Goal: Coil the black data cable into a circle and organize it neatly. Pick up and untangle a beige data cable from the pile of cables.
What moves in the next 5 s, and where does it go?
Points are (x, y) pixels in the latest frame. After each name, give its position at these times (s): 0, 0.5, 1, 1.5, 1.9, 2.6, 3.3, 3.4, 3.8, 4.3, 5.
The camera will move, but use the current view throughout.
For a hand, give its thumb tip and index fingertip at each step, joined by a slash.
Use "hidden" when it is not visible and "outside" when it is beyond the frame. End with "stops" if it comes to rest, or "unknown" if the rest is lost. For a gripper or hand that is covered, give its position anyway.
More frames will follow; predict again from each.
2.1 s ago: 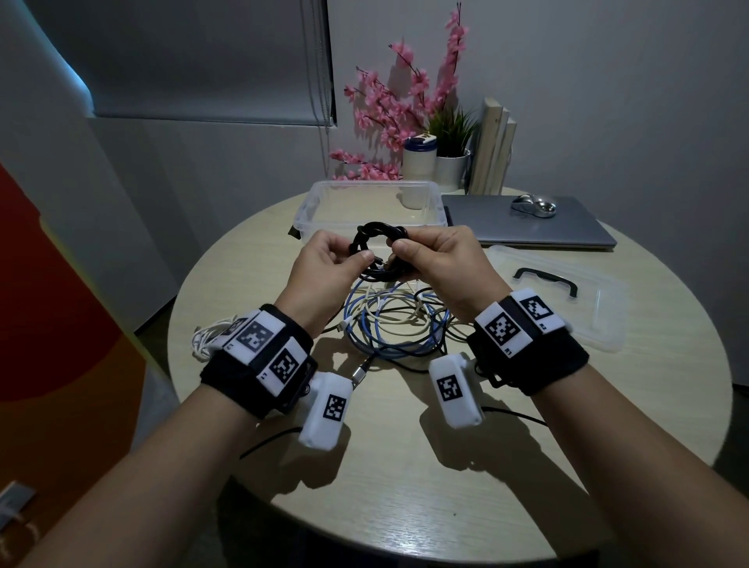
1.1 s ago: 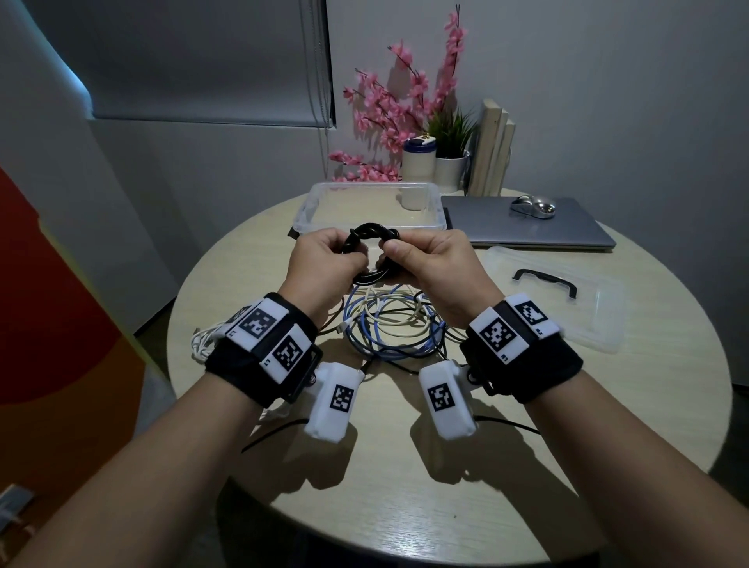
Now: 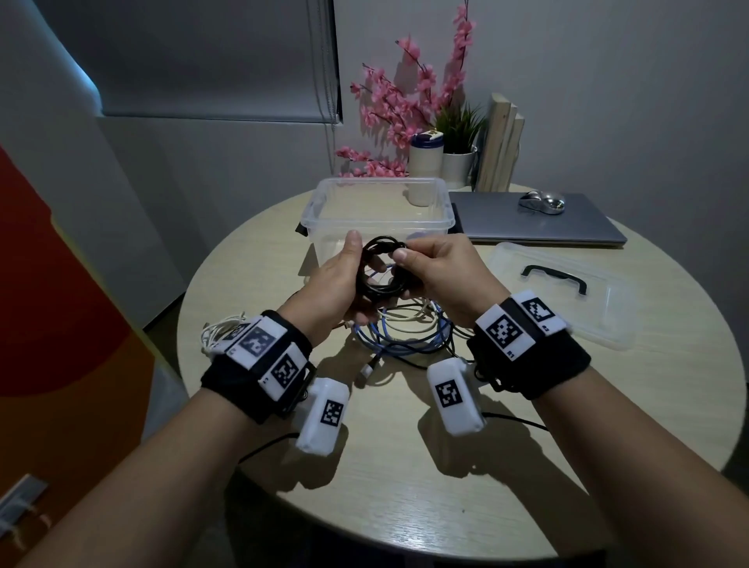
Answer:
coiled black data cable: (383, 267) (369, 266) (343, 330) (321, 358) (321, 359) (324, 353) stops
beige data cable: (405, 314) (405, 314) (405, 314) (405, 314) (375, 298) (394, 262) (400, 247) (399, 256) (392, 266) (389, 265) (393, 294)
long loose black cable: (424, 349) (424, 349) (424, 349) (424, 349) (424, 349) (424, 349) (448, 304) (448, 304) (447, 305) (450, 304) (446, 314)
left hand: (353, 227)/(383, 269) (353, 245)/(368, 287) (334, 322)/(335, 315) (320, 346)/(320, 341) (323, 349)/(325, 342) (365, 250)/(373, 261) (342, 215)/(357, 229) (348, 230)/(363, 246) (342, 244)/(356, 258) (332, 242)/(345, 254) (344, 273)/(356, 292)
right hand: (395, 254)/(387, 262) (382, 251)/(372, 255) (350, 303)/(347, 306) (362, 329)/(349, 333) (379, 238)/(371, 242) (422, 224)/(415, 217) (436, 246)/(430, 251) (442, 239)/(442, 237) (439, 237)/(441, 237) (454, 234)/(455, 246) (449, 241)/(438, 243)

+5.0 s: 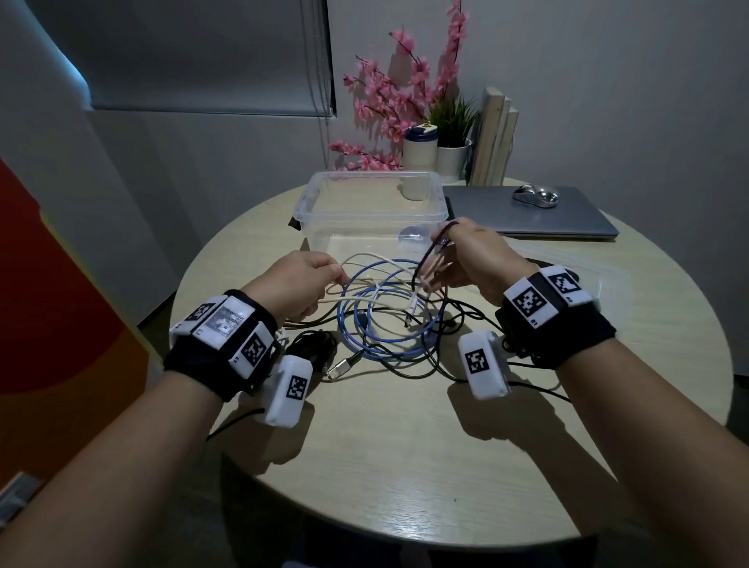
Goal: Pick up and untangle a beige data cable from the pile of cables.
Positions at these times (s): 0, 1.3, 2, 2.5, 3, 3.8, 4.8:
beige data cable: (384, 286) (392, 274) (395, 265) (368, 248) (398, 242) (358, 231) (366, 260)
long loose black cable: (439, 307) (427, 317) (432, 318) (434, 314) (434, 330) (419, 325) (439, 322)
left hand: (336, 266)/(348, 285) (398, 272)/(374, 268) (363, 288)/(367, 292) (281, 222)/(294, 215) (363, 240)/(365, 250) (343, 196)/(347, 202) (331, 215)/(356, 207)
right hand: (442, 233)/(430, 235) (424, 242)/(419, 241) (431, 219)/(419, 225) (433, 215)/(437, 228) (425, 206)/(430, 216) (382, 290)/(385, 268) (425, 269)/(409, 265)

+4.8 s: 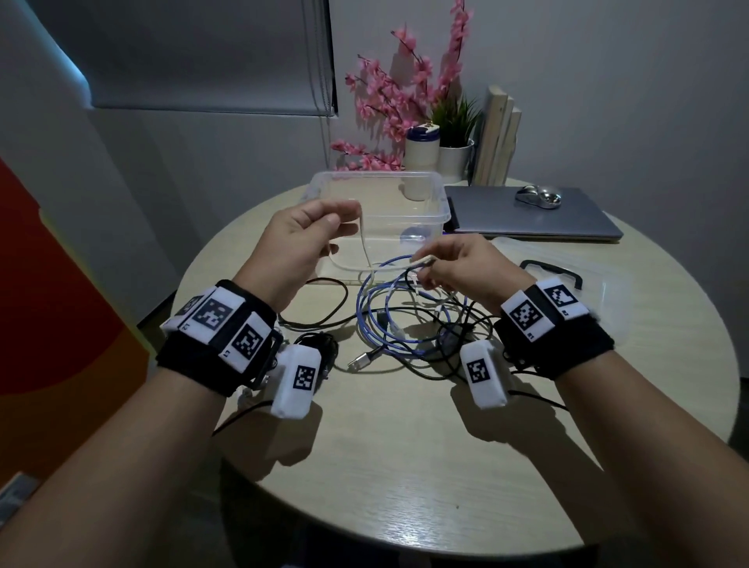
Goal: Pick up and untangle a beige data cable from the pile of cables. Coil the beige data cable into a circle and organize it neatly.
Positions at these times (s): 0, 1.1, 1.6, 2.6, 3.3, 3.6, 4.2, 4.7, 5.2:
beige data cable: (367, 262) (375, 221) (385, 214) (402, 249) (345, 200) (373, 201) (408, 246) (398, 237) (434, 239)
long loose black cable: (442, 326) (450, 318) (438, 341) stops
left hand: (333, 216)/(358, 208) (319, 179)/(338, 194) (313, 223)/(330, 207) (412, 244)/(415, 245) (288, 200)/(287, 189) (361, 231)/(331, 170) (372, 300)/(378, 312) (377, 212)/(375, 227) (396, 284)/(399, 284)
right hand: (427, 271)/(412, 267) (439, 245)/(435, 253) (453, 206)/(444, 212) (416, 213)/(412, 225) (445, 225)/(431, 236) (426, 216)/(413, 237) (488, 167)/(464, 162) (413, 227)/(401, 265) (438, 185)/(410, 202)

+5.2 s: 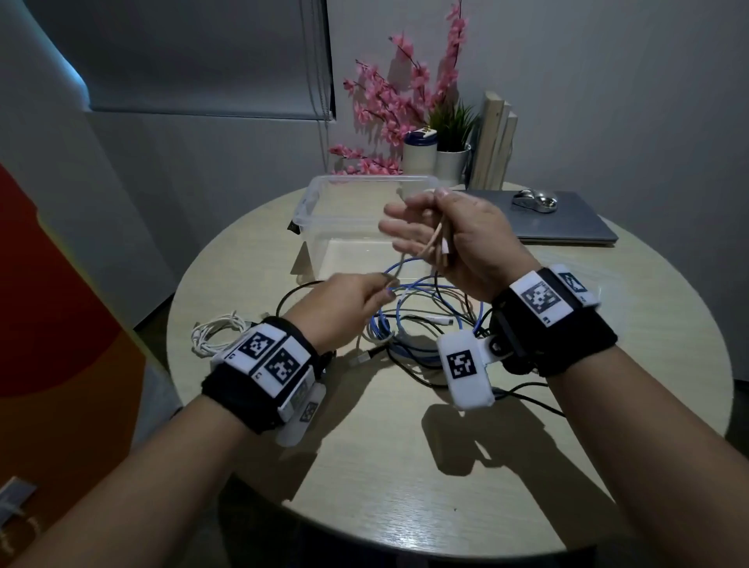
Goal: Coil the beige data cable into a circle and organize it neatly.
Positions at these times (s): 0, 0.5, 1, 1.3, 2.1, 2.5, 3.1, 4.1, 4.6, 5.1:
beige data cable: (431, 242) (400, 234) (430, 234) (420, 261) (391, 254) (437, 217) (409, 244) (393, 272) (388, 268) (396, 261)
left hand: (394, 287)/(397, 288) (371, 201)/(377, 222) (393, 270)/(400, 263) (405, 330)/(398, 333) (366, 232)/(375, 234) (397, 304)/(405, 311) (399, 241)/(403, 237) (383, 243)/(392, 271) (377, 226)/(389, 252) (363, 242)/(378, 246)
right hand: (435, 189)/(407, 206) (408, 229)/(392, 249) (437, 188)/(428, 215) (435, 194)/(418, 206) (400, 219)/(411, 260) (465, 160)/(451, 189) (414, 227)/(414, 255) (396, 224)/(398, 255) (390, 244)/(376, 256) (406, 238)/(400, 251)

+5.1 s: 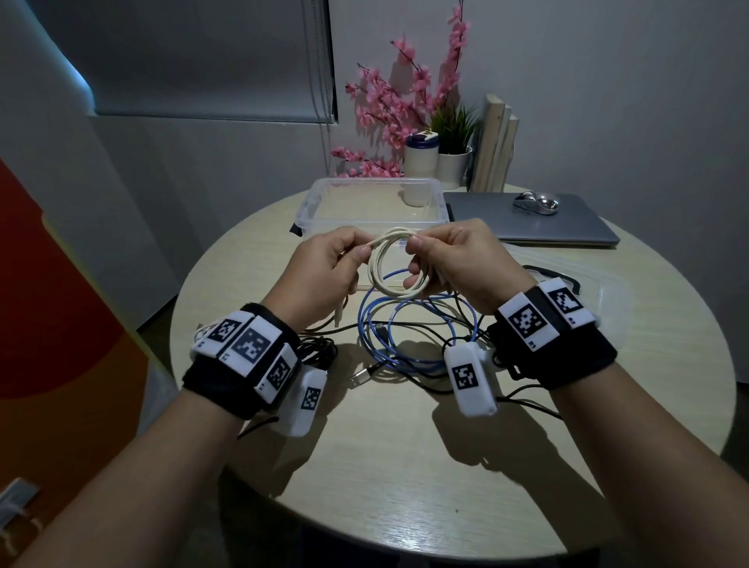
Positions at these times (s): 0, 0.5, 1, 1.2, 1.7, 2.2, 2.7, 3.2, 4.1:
beige data cable: (398, 263) (390, 275) (384, 259) (388, 254) (384, 253) (384, 259) (391, 259) stops
left hand: (364, 244)/(380, 248) (344, 245)/(341, 251) (378, 236)/(391, 259) (401, 275)/(402, 280) (363, 248)/(364, 234) (382, 253)/(389, 268) (391, 281)/(365, 279) (391, 271)/(392, 271) (391, 272)/(379, 279)
right hand: (408, 240)/(401, 253) (396, 254)/(391, 267) (395, 244)/(386, 251) (400, 239)/(395, 249) (403, 240)/(394, 246) (401, 239)/(392, 248) (402, 233)/(397, 239) (398, 235)/(395, 249) (405, 245)/(394, 258)

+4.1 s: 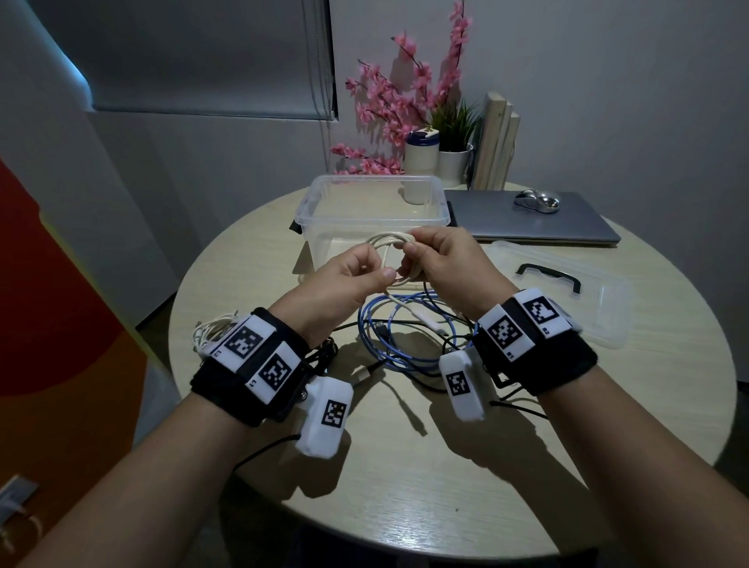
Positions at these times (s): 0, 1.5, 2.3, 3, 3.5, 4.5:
beige data cable: (391, 259) (389, 256) (390, 246) (394, 254) (385, 260) (356, 252)
left hand: (392, 270)/(380, 277) (342, 231)/(341, 235) (377, 250)/(385, 255) (391, 293)/(387, 279) (346, 277)/(352, 271) (312, 286)/(322, 279)
right hand: (405, 243)/(395, 256) (401, 244)/(385, 235) (409, 234)/(394, 227) (411, 235)/(399, 228) (403, 244)/(390, 239) (373, 235)/(361, 242)

